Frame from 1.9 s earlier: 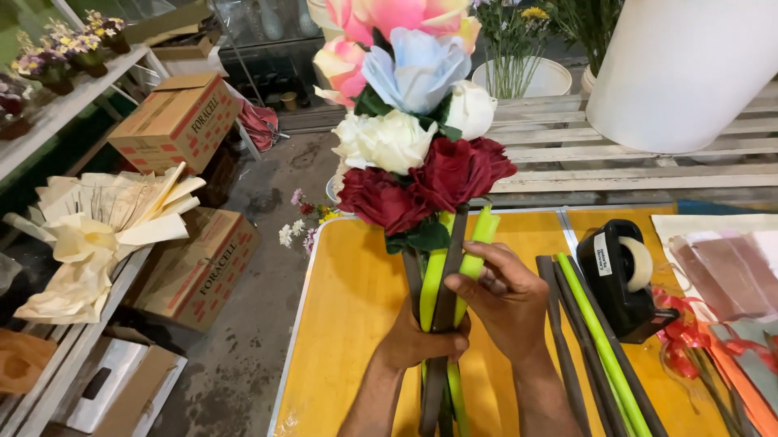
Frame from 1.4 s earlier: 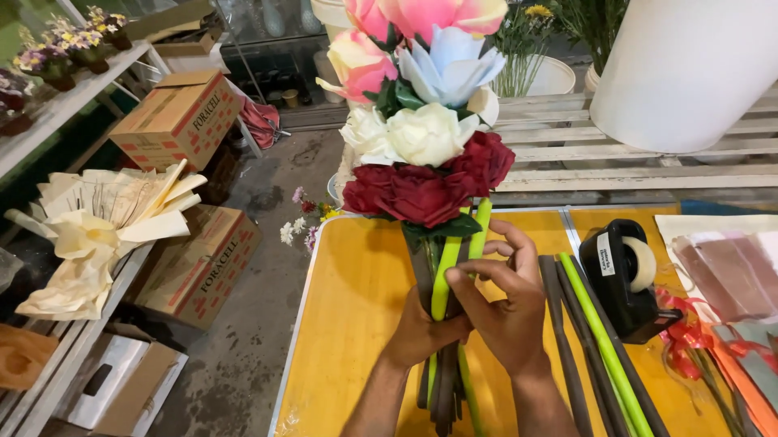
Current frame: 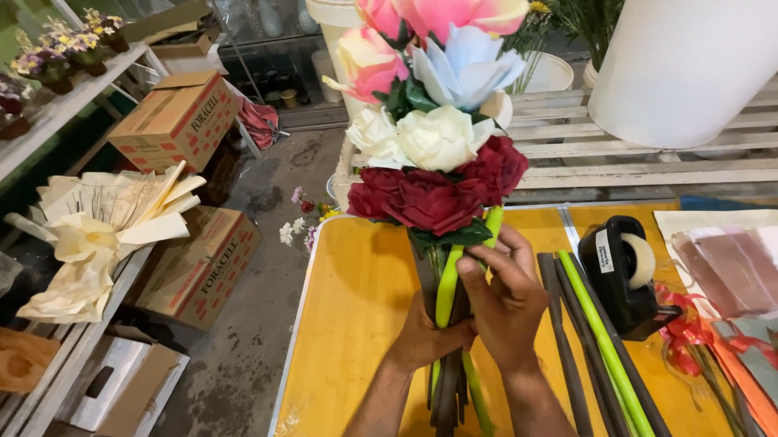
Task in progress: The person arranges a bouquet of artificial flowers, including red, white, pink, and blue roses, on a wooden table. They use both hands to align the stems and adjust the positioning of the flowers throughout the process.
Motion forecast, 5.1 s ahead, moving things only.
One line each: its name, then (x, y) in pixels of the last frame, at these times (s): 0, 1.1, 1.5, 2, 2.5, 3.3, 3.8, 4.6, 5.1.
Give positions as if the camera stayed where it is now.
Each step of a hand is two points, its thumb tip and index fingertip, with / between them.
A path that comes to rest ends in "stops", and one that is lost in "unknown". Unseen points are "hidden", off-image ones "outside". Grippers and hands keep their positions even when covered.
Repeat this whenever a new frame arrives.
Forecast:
bouquet of artificial roses: (438, 197) (440, 205) (432, 189) (439, 194) (445, 193) (452, 202) (455, 203) (415, 189) (430, 187)
left hand: (483, 320)/(465, 338) (487, 329)/(472, 326) (474, 335)/(462, 335) (483, 349)/(466, 337) (486, 342)/(476, 340) (483, 312)/(486, 285) (482, 313)/(481, 303) (459, 287)/(459, 293) (466, 294)/(454, 288)
right hand: (464, 267)/(470, 251) (480, 257)/(480, 244) (460, 272)/(457, 260) (472, 267)/(474, 264) (473, 261)/(467, 257) (457, 263)/(468, 269) (461, 264)/(472, 281) (473, 293)/(501, 246) (423, 374)/(481, 308)

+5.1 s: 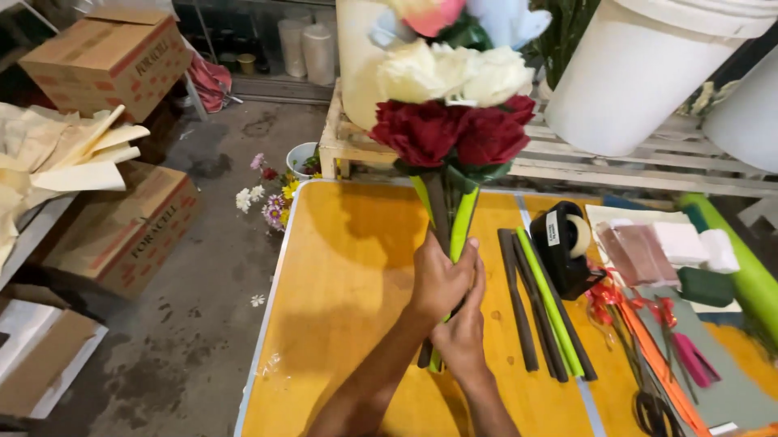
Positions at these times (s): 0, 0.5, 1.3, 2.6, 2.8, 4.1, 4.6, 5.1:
bouquet of artificial roses: (450, 146) (497, 150) (435, 153) (486, 158) (493, 164) (491, 163) (488, 160) (477, 159)
left hand: (472, 239)/(458, 237) (515, 273)/(502, 244) (487, 253)/(472, 273) (517, 274)/(500, 286) (520, 284)/(511, 277) (520, 291)/(515, 259) (512, 298)/(514, 272) (504, 288)/(507, 262)
right hand: (426, 308)/(479, 254) (450, 315)/(470, 278) (471, 368)/(489, 354) (528, 307)/(524, 301) (516, 252)/(522, 257) (501, 242)/(504, 243) (509, 241)/(529, 221) (513, 251)/(518, 241)

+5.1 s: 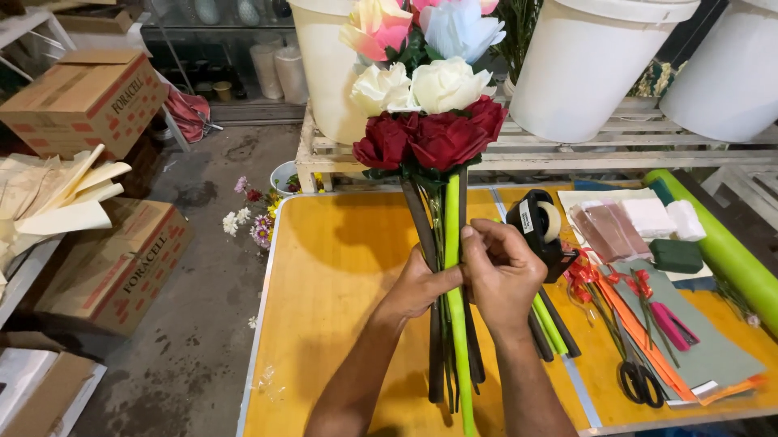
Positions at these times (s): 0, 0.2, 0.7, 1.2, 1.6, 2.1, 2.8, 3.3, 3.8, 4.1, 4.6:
bouquet of artificial roses: (433, 152) (427, 150) (424, 152) (429, 161) (429, 158) (435, 160) (439, 163) (452, 166) (455, 166) (461, 168) (456, 164)
left hand: (473, 269)/(474, 245) (472, 263)/(472, 226) (471, 247)/(469, 268) (460, 241)/(447, 239) (447, 243)/(441, 241) (456, 244)/(449, 240) (442, 240)/(434, 228) (447, 244)/(443, 230) (457, 249)/(440, 220) (455, 247)/(442, 223) (457, 249)/(438, 218)
right hand: (475, 233)/(479, 223) (481, 241)/(484, 226) (471, 300)/(469, 289) (458, 286)/(460, 273) (434, 228)/(435, 230) (447, 232)/(448, 241) (426, 226)/(427, 230) (430, 225)/(445, 229) (442, 227)/(440, 235) (430, 220)/(436, 237) (439, 230)/(443, 241)

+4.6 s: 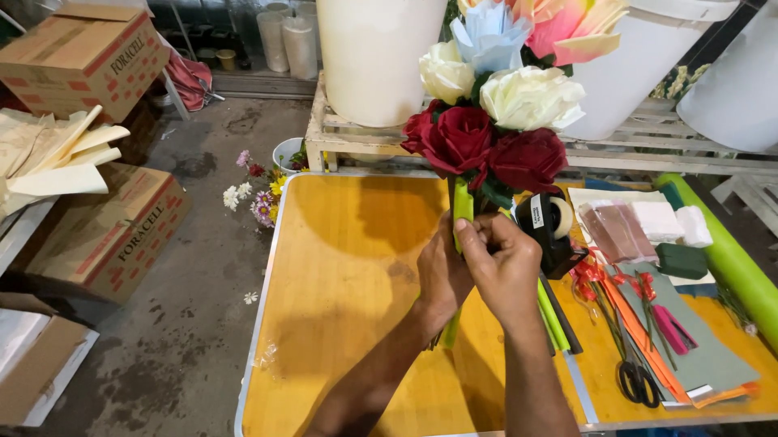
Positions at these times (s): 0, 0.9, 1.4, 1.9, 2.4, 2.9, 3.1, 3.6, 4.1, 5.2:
bouquet of artificial roses: (484, 155) (482, 156) (480, 155) (516, 166) (535, 178) (532, 174) (526, 181) (493, 157) (468, 153) (443, 143)
left hand: (475, 244)/(458, 210) (477, 247)/(457, 212) (477, 250)/(453, 213) (497, 266)/(462, 207) (502, 274)/(470, 215) (500, 276)/(468, 216) (481, 271)/(446, 213) (475, 270)/(454, 231) (458, 253)/(450, 238) (455, 242)/(439, 234)
right hand: (463, 223)/(467, 235) (467, 230)/(479, 257) (465, 207)/(492, 210) (476, 207)/(521, 181) (503, 203)/(532, 183) (502, 225)/(544, 188) (461, 227)/(488, 210) (442, 208)/(456, 196) (452, 192)/(514, 171) (455, 193)/(462, 184)

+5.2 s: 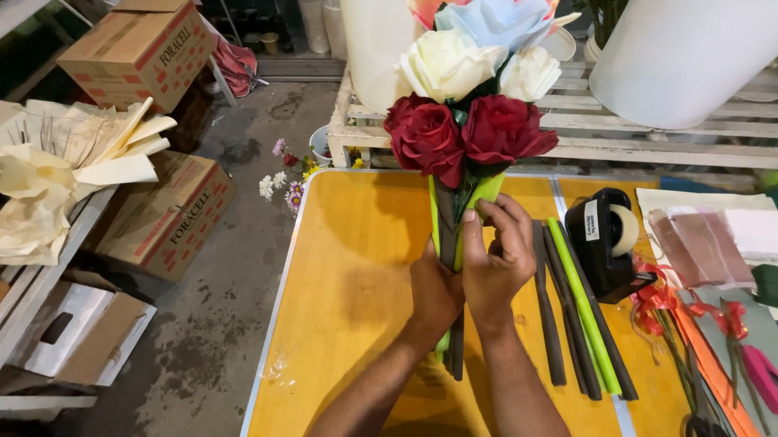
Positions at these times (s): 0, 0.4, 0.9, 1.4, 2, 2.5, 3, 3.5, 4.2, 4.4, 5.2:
bouquet of artificial roses: (464, 148) (455, 148) (470, 154) (477, 155) (497, 161) (424, 136) (435, 125) (437, 110) (458, 123) (465, 125) (484, 136)
dark rolled paper tube: (546, 301) (546, 301) (546, 301) (546, 301) (546, 301) (546, 301) (546, 301) (508, 312) (448, 305) (446, 306) (468, 311)
lime green rolled paper tube: (583, 305) (583, 305) (583, 305) (583, 305) (583, 305) (583, 305) (535, 309) (540, 331) stops
dark rolled paper tube: (570, 310) (570, 310) (570, 310) (570, 310) (570, 310) (570, 310) (525, 313) outside stops
left hand: (477, 264)/(458, 252) (476, 257)/(458, 250) (472, 254)/(456, 252) (477, 258)/(462, 254) (485, 267)/(468, 260) (459, 228)/(443, 235) (458, 240)/(441, 242) (456, 238)/(439, 230) (490, 256)/(473, 252) (490, 259)/(479, 245) (502, 263)/(496, 268)
right hand: (473, 212)/(482, 203) (475, 213)/(486, 204) (480, 211)/(490, 197) (495, 207)/(494, 206) (496, 208)/(509, 203) (579, 254)/(580, 248) (538, 321)/(539, 306) (515, 320)/(511, 299) (466, 335)/(479, 308) (462, 334)/(473, 304) (482, 322)/(491, 297)

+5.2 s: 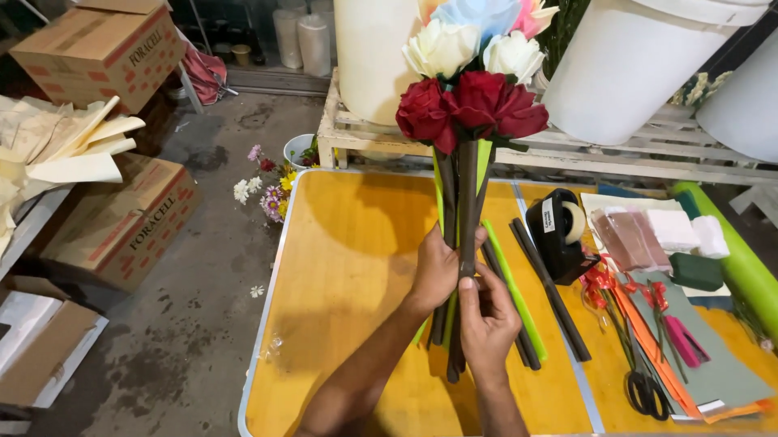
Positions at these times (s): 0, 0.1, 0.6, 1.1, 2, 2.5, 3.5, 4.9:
bouquet of artificial roses: (469, 129) (469, 126) (481, 130) (490, 132) (508, 142) (475, 132) (490, 139) (504, 138)
dark rolled paper tube: (467, 255) (468, 256) (475, 256) (473, 256) (485, 258) (468, 251) (474, 259) (470, 261)
left hand: (484, 232)/(478, 238) (486, 234)/(476, 245) (458, 225)/(472, 253) (498, 239)/(483, 247) (495, 221)/(485, 247) (477, 227)/(474, 234) (489, 239)/(486, 247) (495, 243)/(488, 229)
right hand: (468, 282)/(474, 263) (471, 283)/(476, 266) (474, 285)/(485, 265) (476, 284)/(483, 264) (518, 197)/(508, 201) (489, 275)/(487, 274) (492, 252)/(494, 239) (500, 274)/(520, 249)

